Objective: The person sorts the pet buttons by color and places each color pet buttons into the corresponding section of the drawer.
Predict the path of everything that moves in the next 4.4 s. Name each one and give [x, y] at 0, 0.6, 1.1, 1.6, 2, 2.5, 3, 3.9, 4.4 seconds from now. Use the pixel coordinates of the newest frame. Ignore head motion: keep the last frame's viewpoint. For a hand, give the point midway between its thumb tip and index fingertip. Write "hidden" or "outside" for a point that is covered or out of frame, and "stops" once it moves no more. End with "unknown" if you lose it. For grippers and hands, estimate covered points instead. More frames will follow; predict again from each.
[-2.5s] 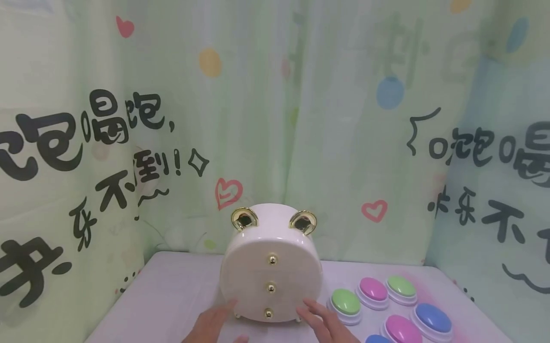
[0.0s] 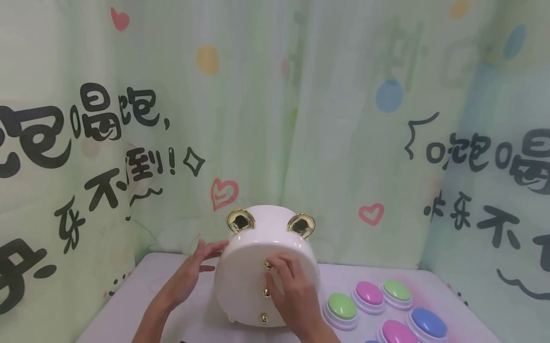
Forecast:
cream top drawer with gold knob: [267, 261] [267, 261] [268, 267] [268, 273] [268, 279] [268, 284] stops
left hand: [225, 239] [234, 244] stops
right hand: [275, 265] [275, 264] [276, 274] [277, 284] [276, 294] [276, 304] [273, 313] [347, 283] [358, 269]

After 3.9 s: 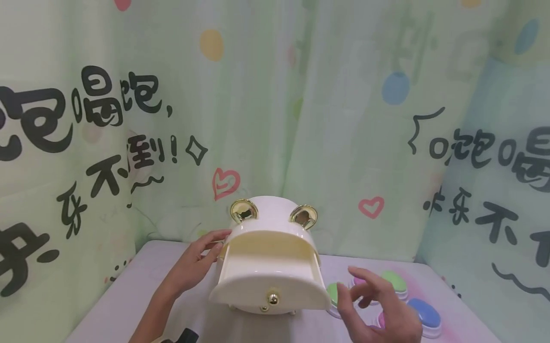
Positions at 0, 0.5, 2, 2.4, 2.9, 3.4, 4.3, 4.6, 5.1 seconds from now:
green pet button with white base: [335, 296] [335, 296] [335, 296] [339, 297] [340, 298] [339, 297] [340, 297] [341, 298] [346, 291]
right hand: [351, 275] [359, 262] [344, 288] [342, 293] [341, 296] [342, 296] [343, 295] [345, 295] [351, 287]

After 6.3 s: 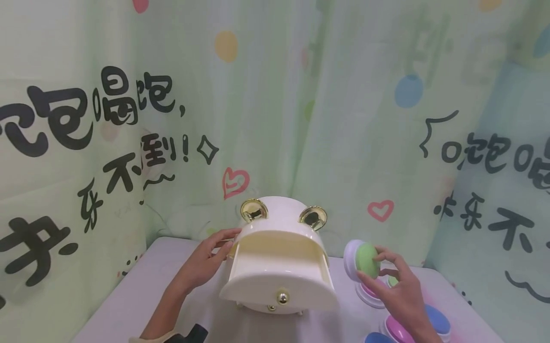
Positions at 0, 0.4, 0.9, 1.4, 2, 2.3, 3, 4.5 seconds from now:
green pet button with white base: [363, 261] [361, 254] [353, 254] [339, 256] [324, 256] [319, 256] [301, 268] [301, 268]
right hand: [371, 264] [373, 261] [365, 264] [351, 266] [336, 266] [332, 263] [329, 261] [345, 270]

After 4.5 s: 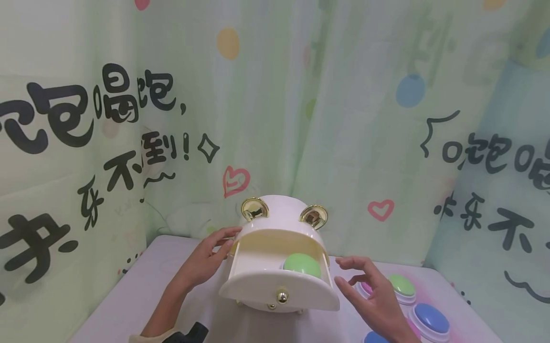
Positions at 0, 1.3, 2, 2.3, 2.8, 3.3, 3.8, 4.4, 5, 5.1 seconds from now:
right hand: [345, 269] [352, 279] [360, 281] [362, 280] [369, 280] [382, 277] [390, 276] [394, 275] stops

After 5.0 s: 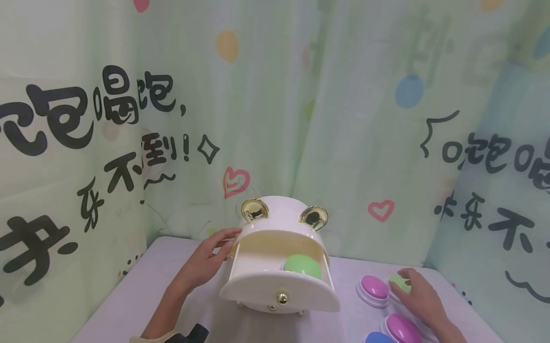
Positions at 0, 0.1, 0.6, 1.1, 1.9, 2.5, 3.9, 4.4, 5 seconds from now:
green pet button with white base: [400, 285] [399, 285] [400, 285] [401, 286] [400, 285] [401, 284] [401, 283] [400, 278] [403, 273]
right hand: [398, 276] [398, 276] [402, 276] [402, 277] [401, 280] [404, 281] [406, 279] [407, 274] [410, 273]

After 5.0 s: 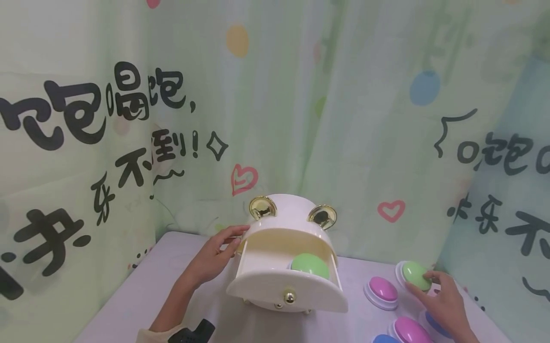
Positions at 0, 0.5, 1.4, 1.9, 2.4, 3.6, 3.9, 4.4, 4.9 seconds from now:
green pet button with white base: [414, 276] [412, 274] [405, 263] [396, 261] [385, 258] [342, 260] [334, 259] [322, 257] [312, 255]
right hand: [421, 276] [420, 274] [414, 269] [405, 268] [396, 270] [357, 272] [350, 271] [340, 265] [331, 258]

